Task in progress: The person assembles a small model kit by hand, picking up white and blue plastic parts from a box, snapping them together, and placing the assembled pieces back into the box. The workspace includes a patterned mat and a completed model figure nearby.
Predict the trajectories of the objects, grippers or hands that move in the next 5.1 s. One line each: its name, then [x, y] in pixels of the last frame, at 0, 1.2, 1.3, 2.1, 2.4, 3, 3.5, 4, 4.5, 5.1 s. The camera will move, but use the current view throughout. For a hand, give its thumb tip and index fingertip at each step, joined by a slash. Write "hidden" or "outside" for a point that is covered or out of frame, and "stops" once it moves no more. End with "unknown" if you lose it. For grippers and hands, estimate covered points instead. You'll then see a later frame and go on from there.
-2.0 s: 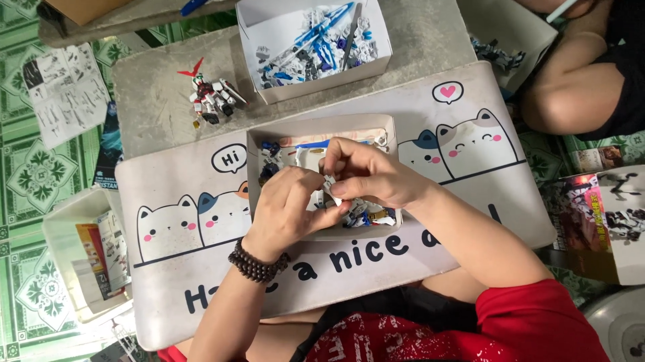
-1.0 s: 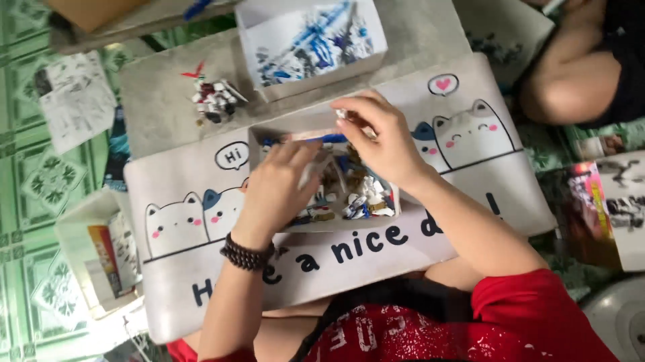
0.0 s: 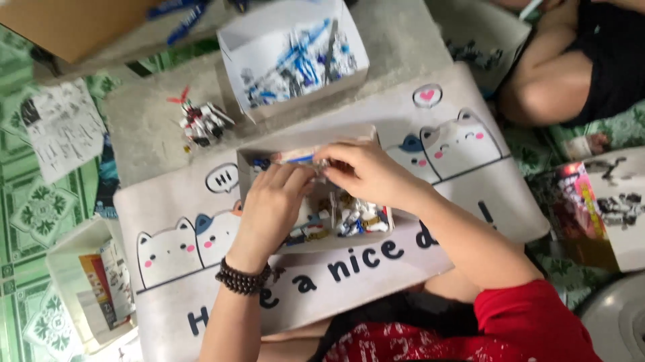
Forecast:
small white plastic model part: [321, 164] [310, 163] [310, 165] [306, 168] [308, 169] [306, 171] [306, 176] [308, 178] [311, 182] [309, 168]
left hand: [310, 184]/[312, 175] [309, 174]/[302, 161] [311, 175]/[305, 161] [303, 175]/[304, 162] [307, 175]/[304, 164] [313, 182]/[306, 172] [310, 182]/[308, 168] [308, 181]/[309, 169] [310, 183]/[312, 169] [320, 186]/[304, 172]
right hand: [324, 170]/[312, 159] [310, 172]/[300, 146] [307, 174]/[297, 150] [311, 178]/[302, 153] [314, 180]/[305, 160] [313, 177]/[297, 159] [311, 177]/[297, 165] [315, 175]/[301, 167] [319, 183]/[306, 171] [314, 171]/[298, 158]

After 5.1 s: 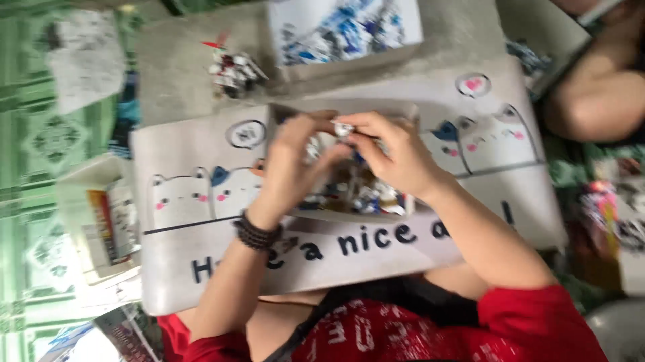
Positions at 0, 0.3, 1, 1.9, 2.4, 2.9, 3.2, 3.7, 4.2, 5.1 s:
small white plastic model part: [343, 129] [340, 132] [366, 119] [352, 122] [375, 95] [382, 92] [376, 96] [371, 104] [366, 108] [365, 110]
left hand: [350, 150]/[337, 132] [345, 142]/[338, 134] [350, 163]/[354, 142] [335, 143]/[332, 137] [358, 179]/[365, 159] [368, 182]/[363, 149] [371, 191]/[376, 158] [341, 163]/[360, 152] [335, 152]/[346, 152] [339, 165]/[352, 165]
right hand: [347, 133]/[333, 116] [351, 138]/[338, 120] [364, 126]/[368, 112] [358, 120]/[340, 112] [381, 97]/[361, 87] [385, 95]/[371, 82] [383, 98]/[367, 89] [374, 111]/[363, 96] [371, 111]/[359, 99] [372, 112]/[360, 102]

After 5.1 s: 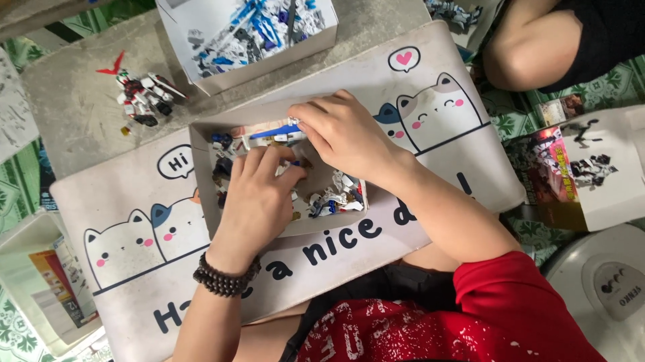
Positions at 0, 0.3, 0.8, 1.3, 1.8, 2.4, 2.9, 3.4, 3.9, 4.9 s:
small white plastic model part: [293, 121] [292, 123] [291, 125] [294, 122] [295, 119] [294, 115] [296, 105] [296, 108] [295, 114] [293, 116]
left hand: [283, 182]/[297, 178] [293, 182]/[294, 173] [311, 209]/[319, 189] [302, 173]/[298, 163] [269, 177]/[286, 159] outside/[364, 346] outside outside/[385, 313] [235, 177]/[253, 160] [217, 188]/[217, 198]
right hand: [301, 121]/[286, 113] [299, 124]/[285, 116] [305, 123]/[291, 121] [305, 122]/[288, 116] [309, 116]/[294, 115] [305, 115]/[292, 112] [301, 109]/[288, 100] [299, 112]/[290, 106] [296, 118]/[287, 110] [296, 122]/[282, 104]

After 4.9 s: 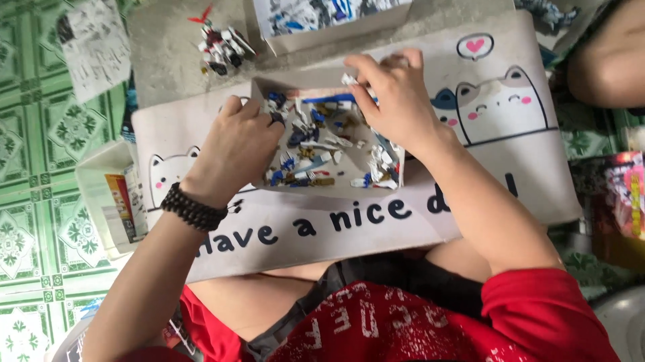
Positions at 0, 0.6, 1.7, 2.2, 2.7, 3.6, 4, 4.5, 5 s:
small white plastic model part: [349, 79] [336, 85] [326, 95] [323, 91] [323, 91] [324, 102] [324, 106] [326, 103] [333, 103]
left hand: [267, 136]/[266, 145] [302, 103]/[301, 103] [315, 90]/[315, 85] [313, 91]/[312, 90] [315, 92]/[312, 95] [320, 105]/[322, 101] [322, 111]/[325, 106] stops
right hand: [350, 87]/[341, 66] [336, 99]/[330, 80] [320, 113]/[321, 86] [325, 97]/[320, 81] [327, 93]/[319, 85] [333, 95]/[324, 107] [332, 94]/[322, 103] [336, 92]/[326, 98] [328, 110]/[324, 97]

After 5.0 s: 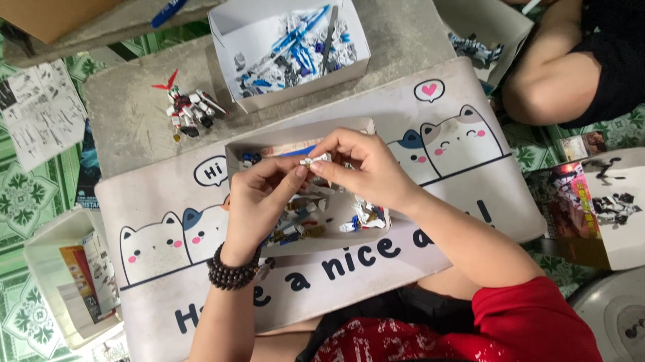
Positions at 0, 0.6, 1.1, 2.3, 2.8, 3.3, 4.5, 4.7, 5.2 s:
small white plastic model part: [315, 160] [314, 160] [313, 162] [312, 164] [310, 171] [309, 172] [311, 165] stops
left hand: [306, 169]/[309, 161] [311, 172]/[310, 166] [311, 174]/[309, 168] [304, 174]/[310, 172] [306, 179]/[306, 180] [304, 179]/[305, 182] [299, 165]/[297, 163] [298, 163]/[297, 164] [295, 164]/[295, 168]
right hand: [312, 168]/[307, 155] [312, 166]/[310, 158] [311, 167]/[311, 157] [315, 171]/[313, 165] [315, 177]/[316, 171] [316, 178]/[316, 174] [312, 171]/[306, 160] stops

